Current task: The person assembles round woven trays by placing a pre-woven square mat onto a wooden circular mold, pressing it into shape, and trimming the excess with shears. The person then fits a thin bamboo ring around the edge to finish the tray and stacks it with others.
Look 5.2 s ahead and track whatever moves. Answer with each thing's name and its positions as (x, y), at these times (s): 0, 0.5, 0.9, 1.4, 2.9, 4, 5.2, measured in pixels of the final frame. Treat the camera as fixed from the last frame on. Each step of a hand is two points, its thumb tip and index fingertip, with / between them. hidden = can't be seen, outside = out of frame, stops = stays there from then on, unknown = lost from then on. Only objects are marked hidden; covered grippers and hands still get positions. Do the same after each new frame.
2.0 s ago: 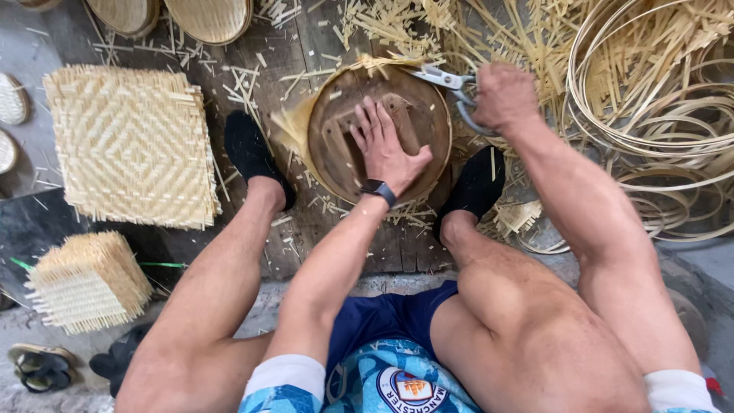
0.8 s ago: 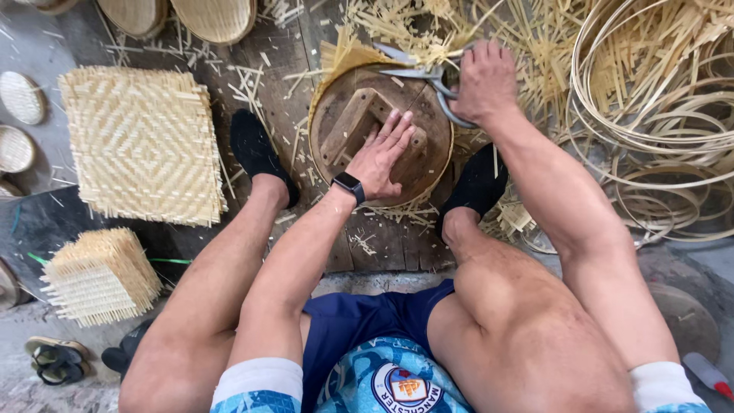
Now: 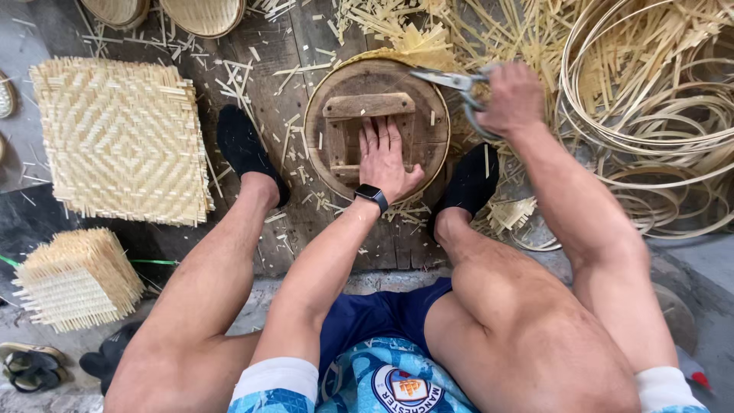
large metal shears: (464, 84) (450, 77) (467, 86) (513, 56) (503, 72) stops
round wooden mold: (376, 130) (376, 129) (375, 134) (373, 133) (378, 125) (376, 123) (398, 176)
left hand: (418, 167)/(387, 115) (404, 183)/(395, 125) (382, 193)/(396, 139) (392, 177)/(395, 145) (316, 104)/(310, 101) (363, 179)/(360, 182) unknown
right hand: (474, 92)/(495, 77) (458, 89)/(485, 64) (471, 96)/(498, 80) (495, 74)/(525, 76) (450, 117)/(456, 107) (446, 134)/(455, 131) (471, 171)/(455, 153)

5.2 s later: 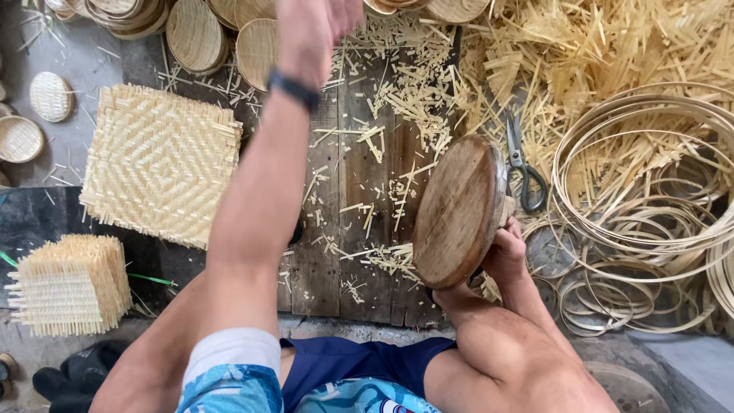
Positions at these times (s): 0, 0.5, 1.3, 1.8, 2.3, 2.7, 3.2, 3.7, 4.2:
round wooden mold: (461, 211) (419, 164) (373, 153) (370, 149) (370, 149) (370, 149) (370, 149) (370, 149) hidden
square woven bamboo mat: (161, 163) (162, 156) (157, 154) (163, 163) (274, 156) (397, 147) (393, 151) (432, 164) (396, 147)
right hand: (490, 231)/(477, 213) (476, 186)/(456, 176) (443, 207)/(433, 210) (451, 208)/(442, 208) (478, 181)/(472, 178) (464, 167)/(471, 155) (435, 175)/(457, 146) (407, 199)/(407, 162) (414, 195)/(415, 158)

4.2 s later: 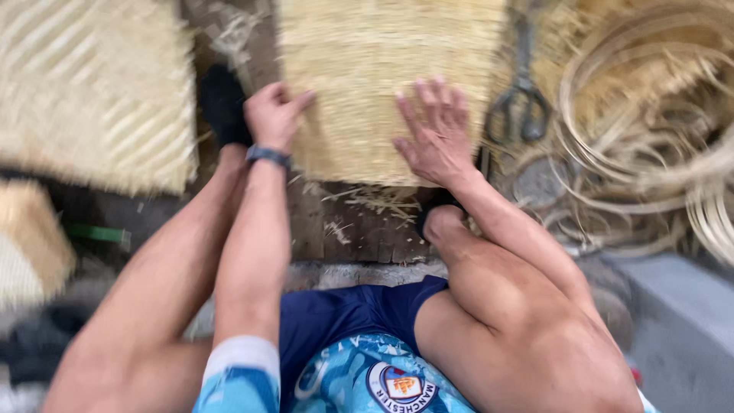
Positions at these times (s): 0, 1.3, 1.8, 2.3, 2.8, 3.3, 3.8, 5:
square woven bamboo mat: (388, 80) (393, 84) (397, 63) stops
thin bamboo ring: hidden (676, 118) (733, 175) (498, 5) (413, 68) (396, 66) (403, 105) outside
left hand: (309, 97)/(298, 90) (291, 79)/(251, 64) (287, 76)/(246, 65) outside (231, 28)/(272, 58) (227, 31)/(254, 63) (237, 47)/(268, 59) outside
right hand: (398, 141)/(402, 95) (591, 158)/(600, 150) (683, 127)/(681, 123) (491, 164)/(503, 147) outside (546, 30)/outside (562, 40)/(558, 11) outside

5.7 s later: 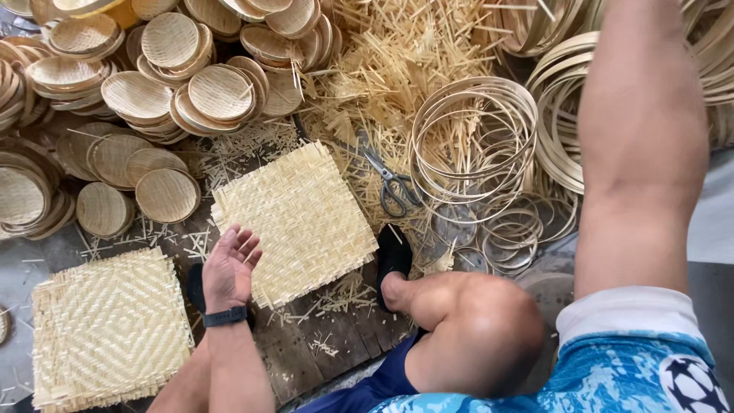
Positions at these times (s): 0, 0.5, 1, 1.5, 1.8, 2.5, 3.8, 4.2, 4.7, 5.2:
thin bamboo ring with wrapped joint: hidden (472, 119) (466, 114) (456, 130) (492, 99) (496, 126) (309, 189) (283, 237) (312, 260) (315, 269)
left hand: (229, 237)/(238, 228) (234, 237)/(244, 230) (237, 235)/(244, 230) (227, 237)/(235, 230) (231, 238)/(239, 232) (236, 241)/(242, 234) (283, 231)/(288, 204) (281, 241)/(291, 230) (299, 271)/(284, 257) (297, 266)/(292, 250)

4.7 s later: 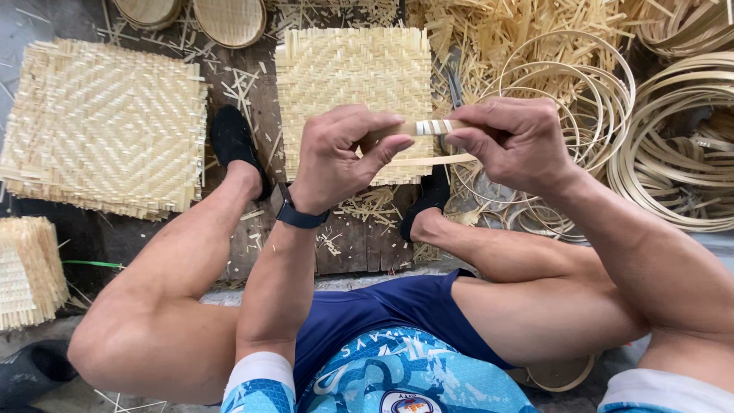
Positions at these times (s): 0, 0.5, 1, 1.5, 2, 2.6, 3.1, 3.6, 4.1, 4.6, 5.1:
thin bamboo ring with wrapped joint: (422, 140) (422, 151) (477, 203) (392, 75) (381, 121) (346, 118) (348, 128) (351, 125) (349, 126) (348, 127) (354, 132)
left hand: (406, 145)/(399, 122) (404, 140)/(398, 123) (403, 72)/(400, 134) (249, 55)/(275, 69) (267, 57)/(284, 82) (280, 125)/(272, 118) (283, 132)/(276, 127) stops
right hand: (450, 136)/(450, 121) (452, 131)/(460, 109) (416, 126)/(424, 123) (532, 16)/(492, 38) (487, 35)/(475, 65) (411, 117)/(413, 103) (408, 119)/(409, 110) (413, 117)/(412, 108) (412, 120)/(414, 114) (328, 188)/(324, 150) (335, 118)/(327, 108)

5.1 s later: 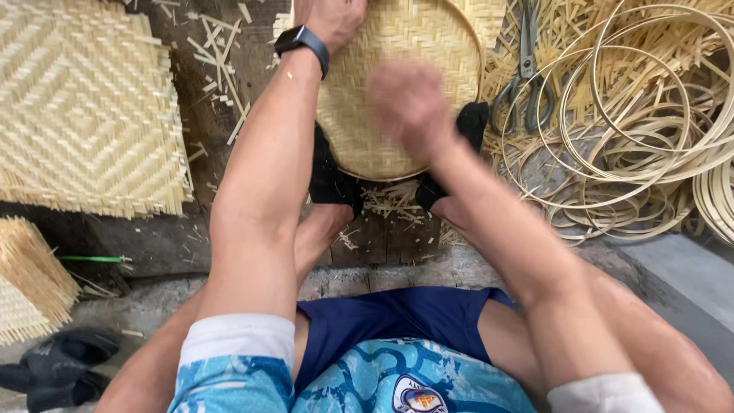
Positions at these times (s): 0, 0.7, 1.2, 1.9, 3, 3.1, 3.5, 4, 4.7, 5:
round wooden mold: hidden hidden hidden hidden hidden hidden (403, 82) (410, 98) (391, 99) (392, 101)
square woven bamboo mat: (396, 83) (395, 68) (407, 79) (412, 120) (455, 102) (495, 78) (462, 82) (480, 110) (459, 113) (458, 116)
thin bamboo ring with wrapped joint: (397, 83) (390, 84) (391, 92) (406, 106) (392, 83) (399, 67) (402, 83) (409, 99) (390, 101) (391, 103)
loose bunch of bamboo hoops: (631, 103) (631, 103) (631, 103) (631, 103) (631, 103) (631, 103) (631, 103) (631, 103) (631, 103) (661, 133)
left hand: outside/(351, 3) outside outside (308, 35)/(317, 72) (273, 68)/(300, 50) (245, 67)/(267, 35) (302, 52)/(315, 43) (378, 128)/(353, 83) (396, 113)/(367, 74) (398, 115)/(366, 75)
right hand: (372, 87)/(363, 73) (462, 6)/(449, 42) outside (340, 5)/outside (500, 75)/(473, 74) (553, 79)/(506, 67) (493, 83)/(486, 72) (422, 104)/(423, 56) (490, 141)/(494, 140) (561, 127)/(561, 127)

